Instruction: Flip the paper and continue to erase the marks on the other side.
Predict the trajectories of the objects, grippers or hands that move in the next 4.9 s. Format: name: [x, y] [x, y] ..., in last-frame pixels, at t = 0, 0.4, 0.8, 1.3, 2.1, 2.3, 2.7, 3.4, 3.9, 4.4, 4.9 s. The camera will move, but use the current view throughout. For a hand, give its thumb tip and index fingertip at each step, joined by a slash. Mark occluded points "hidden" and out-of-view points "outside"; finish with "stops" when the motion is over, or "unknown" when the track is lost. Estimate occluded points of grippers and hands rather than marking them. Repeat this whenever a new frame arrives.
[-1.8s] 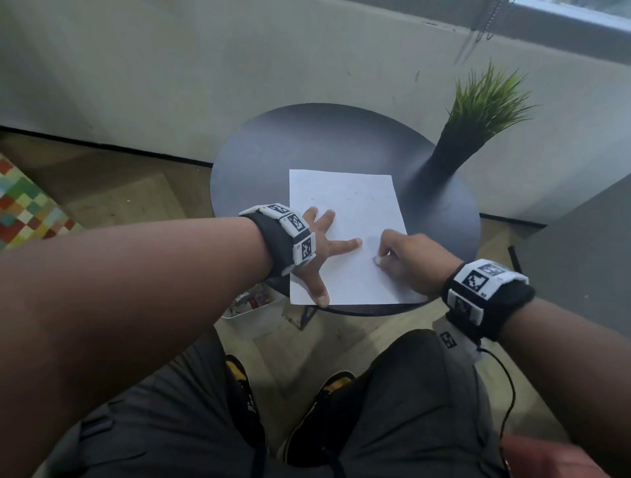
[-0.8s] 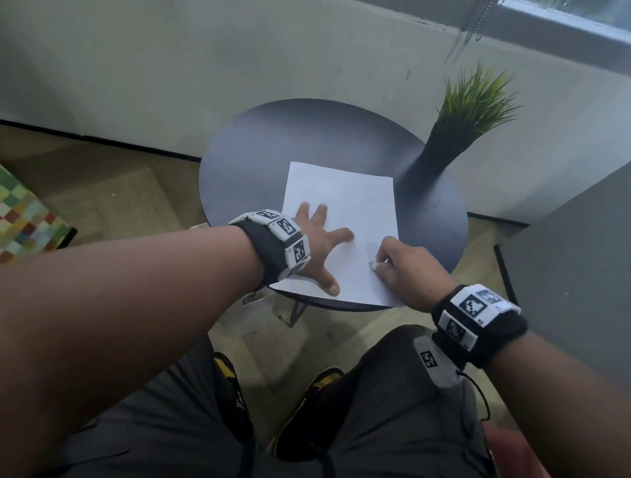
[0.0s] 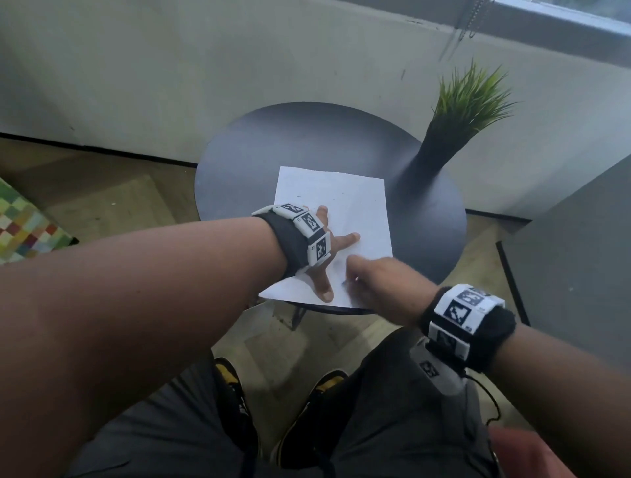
white paper sheet: [331, 234] [333, 233] [333, 232] [350, 232] [357, 228] [354, 227] [356, 229] [358, 232] [354, 232] stops
small white eraser: [346, 286] [342, 302] [369, 284] [375, 269] [315, 291] [346, 248] hidden hidden hidden [341, 272] [349, 259]
left hand: [331, 301]/[358, 228] [330, 301]/[359, 230] [332, 300]/[359, 228] [317, 287]/[327, 227] [314, 290]/[322, 231] [318, 289]/[334, 235] [316, 290]/[338, 234] [313, 295]/[347, 236] [333, 283]/[340, 236] [314, 288]/[338, 230] [314, 290]/[343, 232]
right hand: [351, 284]/[356, 281] [348, 303]/[349, 300] [370, 282]/[375, 279] [375, 268]/[383, 265] [317, 279]/[323, 278] [346, 244]/[353, 243] [342, 256]/[347, 254] [336, 279]/[342, 275] [339, 272]/[344, 269] [344, 267]/[349, 266] [351, 257]/[357, 256]

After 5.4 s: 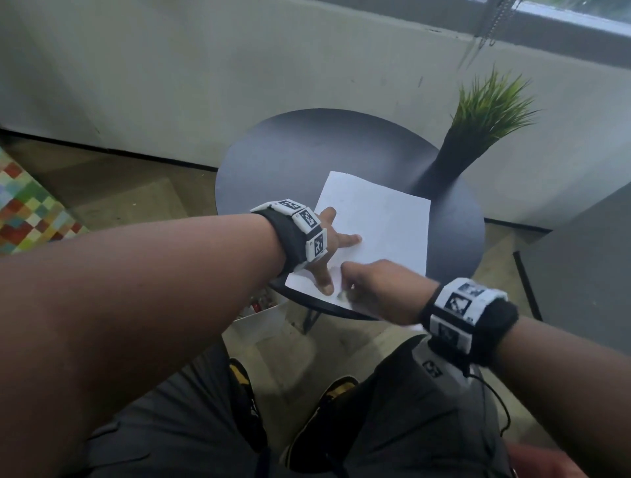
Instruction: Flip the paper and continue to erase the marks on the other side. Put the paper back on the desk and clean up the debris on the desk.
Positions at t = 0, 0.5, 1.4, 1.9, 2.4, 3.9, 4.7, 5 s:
white paper sheet: [369, 242] [362, 238] [365, 237] [361, 241] [362, 241] [315, 279] [365, 167] [359, 171]
small white eraser: [341, 295] [370, 256] [357, 291] [381, 262] hidden [459, 250] hidden hidden
left hand: [333, 294]/[360, 234] [335, 292]/[357, 229] [351, 298]/[351, 247] [336, 295]/[369, 240] [331, 296]/[367, 240] [275, 248]/[274, 254] [321, 165]/[327, 161] [313, 187]/[313, 181]
right hand: [350, 292]/[350, 287] [370, 253]/[381, 253] [355, 283]/[363, 283] [379, 261]/[385, 257] [367, 275]/[367, 274] [376, 305]/[362, 274] [434, 176]/[427, 193] [439, 171]/[434, 192]

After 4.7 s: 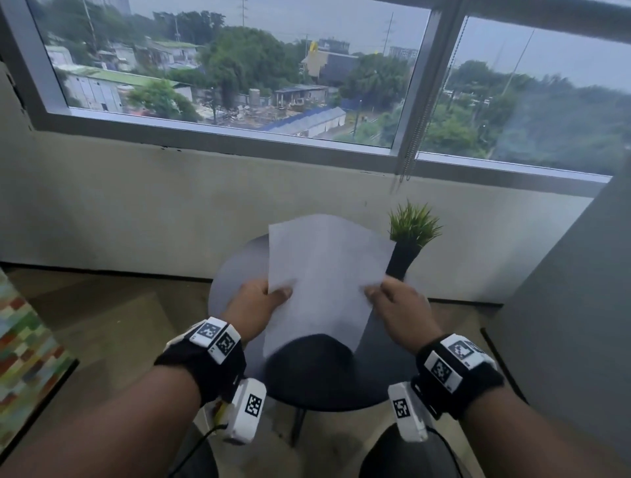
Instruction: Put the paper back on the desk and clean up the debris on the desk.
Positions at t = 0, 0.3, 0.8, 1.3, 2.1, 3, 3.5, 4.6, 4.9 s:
white paper sheet: [324, 283] [321, 285] [340, 264] [330, 266] [332, 256] stops
small white eraser: hidden hidden hidden [407, 333] hidden [381, 286] stops
left hand: [292, 286]/[297, 282] [288, 300]/[288, 295] [314, 336]/[315, 299] [300, 284]/[306, 285] [295, 274]/[280, 259] [282, 338]/[271, 317] [287, 335]/[283, 307] [295, 324]/[287, 335] [206, 348]/[196, 352]
right hand: [371, 286]/[370, 298] [375, 281]/[375, 296] [369, 286]/[369, 286] [395, 325]/[397, 317] [365, 286]/[372, 284] [342, 318]/[351, 298] [314, 343]/[327, 319] [303, 368]/[294, 339] [355, 345]/[380, 334]

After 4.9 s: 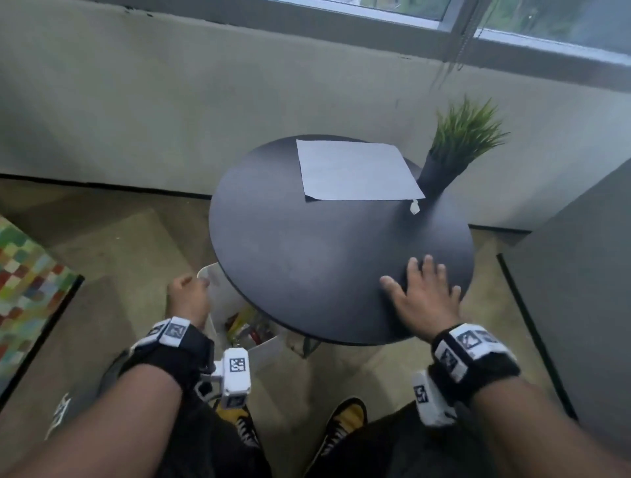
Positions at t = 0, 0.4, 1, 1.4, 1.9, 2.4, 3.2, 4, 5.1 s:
white trash bin: [242, 320] [238, 320] [248, 340] [255, 360] [239, 361] [224, 361] [215, 352] [234, 353] [233, 337]
left hand: [212, 273]/[201, 275] [241, 342]/[233, 336] [239, 341]/[222, 330] [247, 349]/[234, 348] [225, 367]/[224, 347] [214, 360]/[214, 337] [207, 353]/[210, 331] [213, 357]/[218, 330] [210, 355]/[217, 324]
right hand: [386, 275]/[413, 262] [405, 276]/[429, 261] [372, 301]/[403, 282] [364, 283]/[395, 264] [272, 315]/[274, 271] [251, 305]/[247, 271] [233, 335]/[237, 299] [344, 269]/[352, 241] [221, 308]/[207, 274]

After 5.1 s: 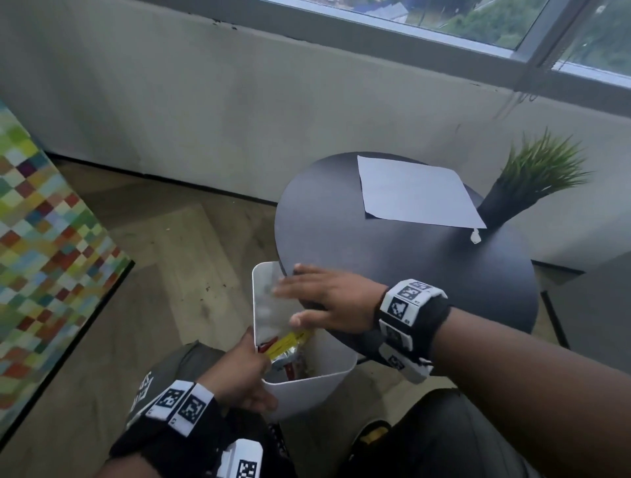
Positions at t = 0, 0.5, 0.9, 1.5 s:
white trash bin: [297, 347] [295, 345] [290, 346] [292, 360]
left hand: [266, 360]/[272, 329] [262, 358]/[272, 329] [275, 354]/[278, 332] [282, 364]/[277, 339]
right hand: [292, 317]/[277, 281] [349, 336]/[336, 281] [306, 369]/[313, 311] [314, 378]/[307, 315]

